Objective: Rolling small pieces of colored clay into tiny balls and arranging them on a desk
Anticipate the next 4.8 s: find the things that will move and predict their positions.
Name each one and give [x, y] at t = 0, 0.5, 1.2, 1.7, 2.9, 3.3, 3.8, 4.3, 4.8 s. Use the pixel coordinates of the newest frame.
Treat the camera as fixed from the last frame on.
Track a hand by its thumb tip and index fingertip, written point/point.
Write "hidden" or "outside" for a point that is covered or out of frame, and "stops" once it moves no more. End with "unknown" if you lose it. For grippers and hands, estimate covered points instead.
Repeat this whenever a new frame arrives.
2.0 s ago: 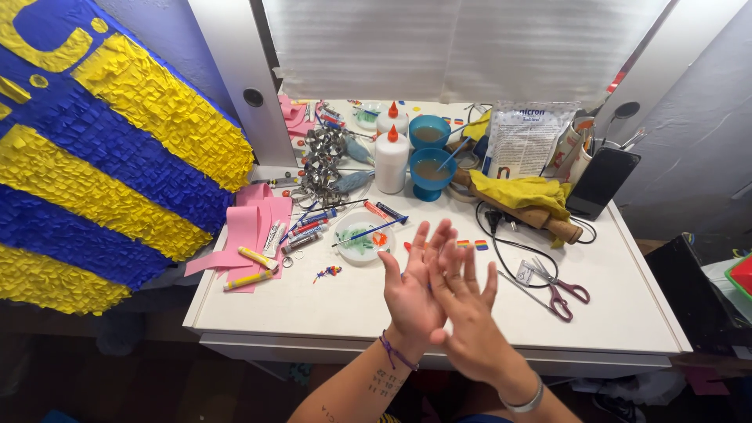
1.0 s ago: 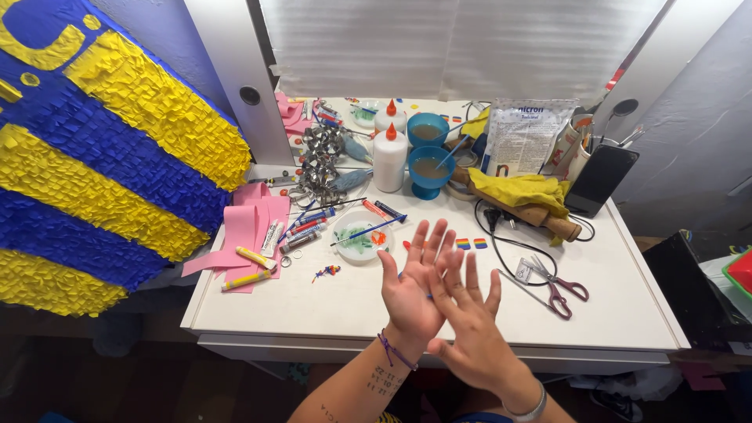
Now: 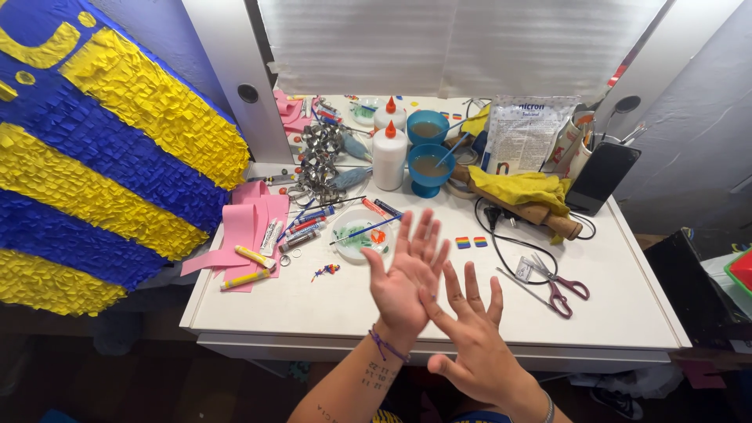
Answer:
left hand: [361, 248]/[411, 209] [371, 250]/[422, 221] [350, 252]/[397, 217] [370, 250]/[422, 226] [364, 252]/[414, 217] [358, 250]/[405, 211] [373, 248]/[424, 225] [360, 248]/[416, 216] [374, 250]/[430, 227]
right hand: [429, 366]/[419, 289] [430, 345]/[421, 272] [438, 360]/[414, 297] [449, 343]/[425, 279] [422, 371]/[415, 284] [432, 369]/[415, 293] [446, 337]/[430, 264] [434, 341]/[417, 277] [432, 332]/[421, 268]

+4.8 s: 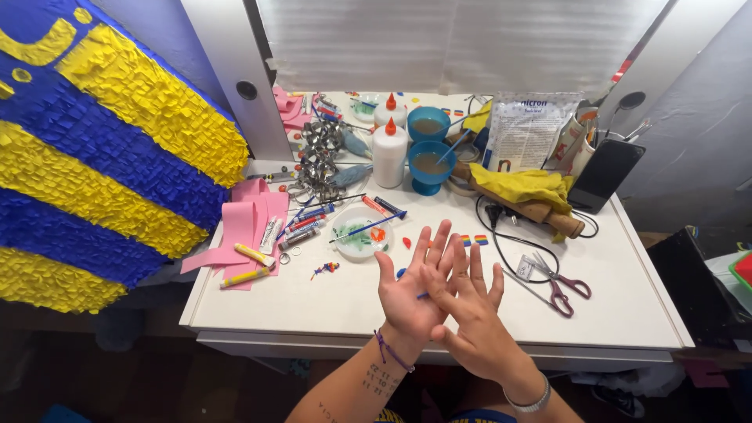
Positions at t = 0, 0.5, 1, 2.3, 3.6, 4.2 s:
thin blue clay strand: [424, 295] [427, 295] [427, 298] [442, 286] [415, 298] [423, 293]
left hand: [374, 249]/[430, 225] [362, 248]/[413, 214] [362, 249]/[416, 214] [425, 255]/[444, 259] [366, 255]/[413, 225] [359, 255]/[410, 221]
right hand: [432, 332]/[421, 267] [430, 357]/[412, 293] [429, 360]/[420, 290] [452, 288]/[454, 285] [410, 346]/[401, 292] [425, 359]/[408, 291]

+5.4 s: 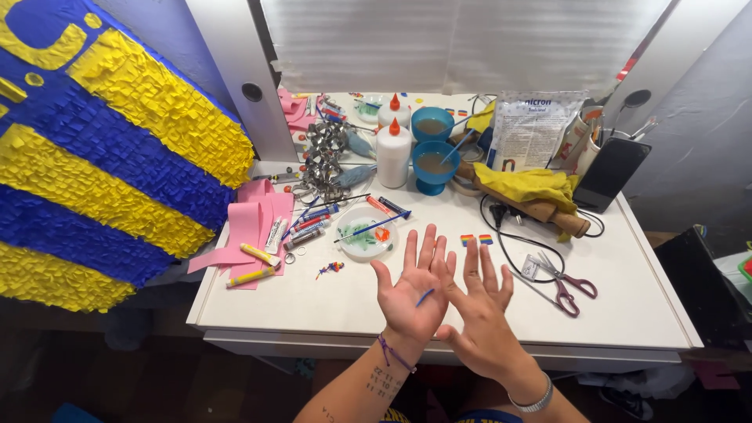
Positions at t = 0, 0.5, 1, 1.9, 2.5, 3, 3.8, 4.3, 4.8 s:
left hand: [371, 259]/[414, 227] [378, 261]/[428, 230] [371, 253]/[422, 226] [422, 292]/[422, 285] [421, 295]/[426, 290] [424, 295]/[426, 291] [422, 289]/[423, 282] [425, 283]/[427, 279] [428, 283]/[430, 278]
right hand: [438, 335]/[437, 260] [428, 345]/[426, 270] [440, 289]/[431, 278] [438, 288]/[437, 284] [440, 297]/[436, 290] [436, 300]/[436, 293] [436, 293]/[437, 290] [433, 291]/[435, 287] [434, 283]/[434, 276]

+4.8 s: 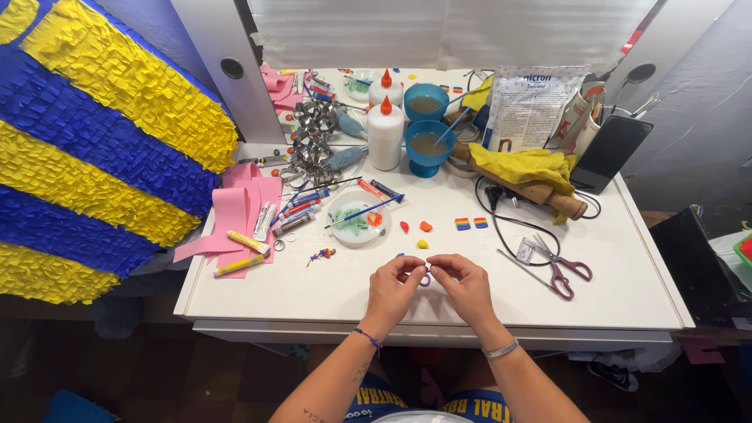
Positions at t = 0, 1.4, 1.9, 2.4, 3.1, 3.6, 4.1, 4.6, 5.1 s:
thin blue clay strand: [427, 271] [420, 272] [400, 283] [395, 283] [403, 284] [407, 274] [394, 287] [400, 281] [404, 279]
left hand: [422, 269]/[424, 264] [385, 254]/[406, 257] [360, 254]/[399, 236] [339, 258]/[377, 214] [331, 247]/[378, 209] [344, 245]/[400, 217] [336, 239]/[399, 211] [355, 241]/[421, 219] [360, 237]/[424, 219]
right hand: [429, 269]/[428, 261] [423, 275]/[427, 271] [418, 283]/[412, 272] [402, 324]/[395, 265] [398, 344]/[384, 282] [397, 327]/[387, 263] [409, 332]/[392, 269] [410, 314]/[394, 255] [419, 269]/[413, 269]

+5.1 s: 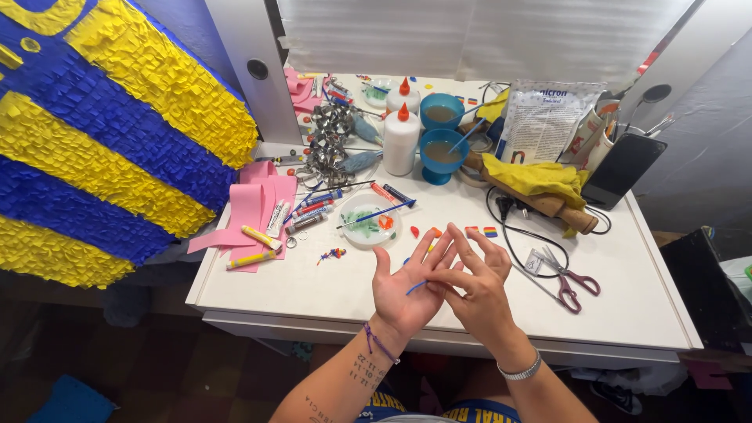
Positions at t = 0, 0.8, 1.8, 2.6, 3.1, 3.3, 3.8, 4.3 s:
thin blue clay strand: [416, 287] [433, 277] [436, 286] stops
left hand: [374, 243]/[438, 229] [431, 283]/[430, 278] [430, 285]/[433, 286] [424, 285]/[427, 285] [424, 286]/[427, 284] [424, 287]/[427, 284] [425, 290]/[426, 285] [427, 293]/[426, 285]
right hand: [432, 278]/[425, 277] [440, 285]/[441, 282] [434, 294]/[435, 280] [430, 295]/[437, 285] [429, 297]/[435, 285] [430, 297]/[434, 285] [431, 297]/[434, 283] [434, 291]/[435, 285]

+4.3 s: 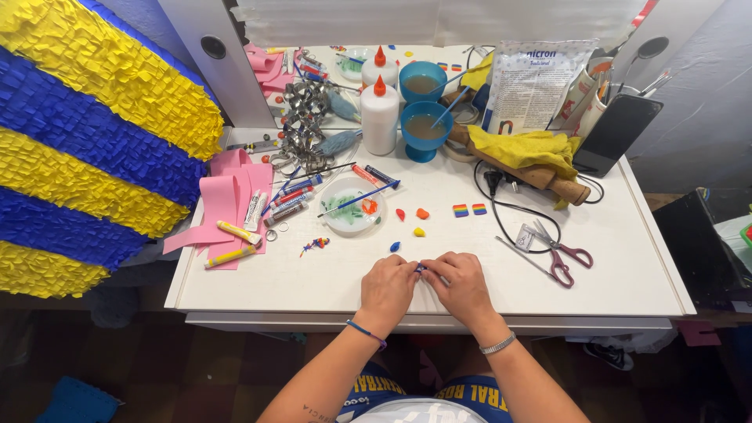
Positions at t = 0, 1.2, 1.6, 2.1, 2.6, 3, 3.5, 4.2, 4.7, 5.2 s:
left hand: [415, 274]/[414, 267] [413, 270]/[412, 264] [413, 269]/[414, 263] [413, 270]/[415, 263] [415, 273]/[413, 253] [411, 270]/[409, 249] [409, 272]/[405, 245] [407, 275]/[400, 242] [411, 276]/[404, 242] [412, 275]/[407, 242]

